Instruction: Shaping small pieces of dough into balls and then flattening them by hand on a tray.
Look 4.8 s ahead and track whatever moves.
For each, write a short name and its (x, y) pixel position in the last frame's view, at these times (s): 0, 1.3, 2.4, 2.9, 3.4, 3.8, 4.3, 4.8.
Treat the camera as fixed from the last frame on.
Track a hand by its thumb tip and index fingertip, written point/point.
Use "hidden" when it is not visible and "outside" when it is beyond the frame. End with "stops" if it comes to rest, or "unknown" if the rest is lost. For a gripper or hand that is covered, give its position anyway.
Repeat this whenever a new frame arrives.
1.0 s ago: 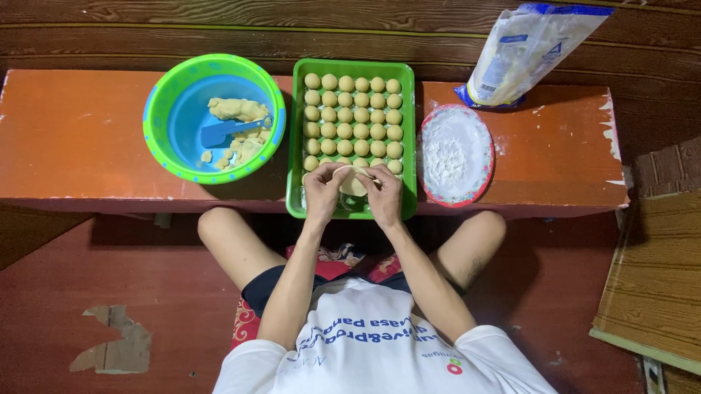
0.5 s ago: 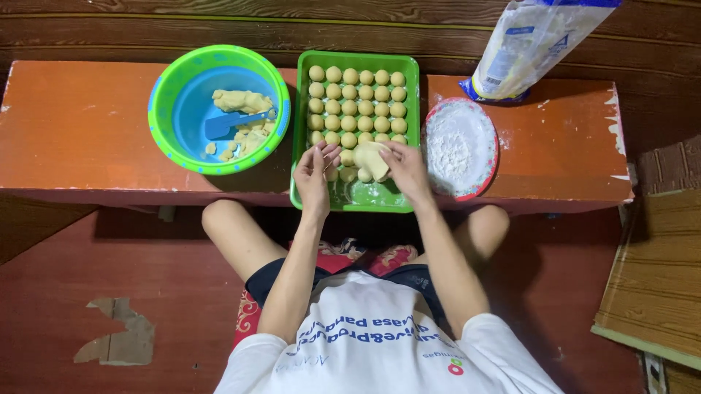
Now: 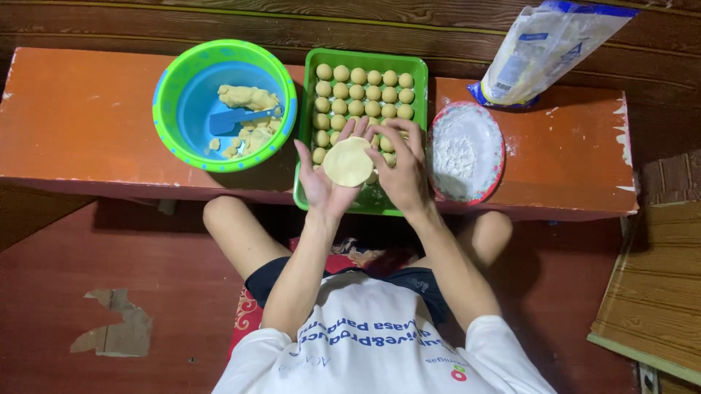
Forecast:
flattened piece of dough: (347, 162) (336, 167) (341, 186) (338, 196) (349, 215) (345, 216) (360, 222) (348, 194)
left hand: (292, 137)/(352, 121) (281, 146)/(332, 112) (294, 148)/(359, 137) (309, 159)/(369, 154) (314, 167)/(387, 182) (312, 167)/(380, 179) (317, 162)/(397, 184) (286, 172)/(344, 140)
right hand: (368, 146)/(373, 126) (358, 192)/(383, 150) (354, 186)/(358, 150) (348, 203)/(339, 179) (356, 206)/(339, 190) (352, 219)/(333, 198) (353, 213)/(336, 201) (345, 220)/(357, 191)

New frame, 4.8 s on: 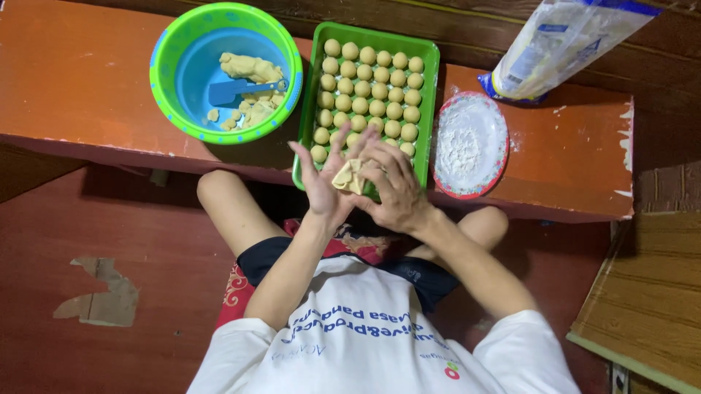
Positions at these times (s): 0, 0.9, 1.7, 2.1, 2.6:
flattened piece of dough: (349, 176) (351, 166) (356, 168) (365, 172) (354, 167)
left hand: (288, 148)/(350, 119) (298, 126)/(358, 109) (295, 134)/(356, 99) (312, 142)/(368, 106) (305, 134)/(354, 108)
right hand: (345, 203)/(359, 174) (360, 174)/(370, 164) (360, 166)/(377, 129) (375, 173)/(388, 155) (361, 189)/(356, 165)

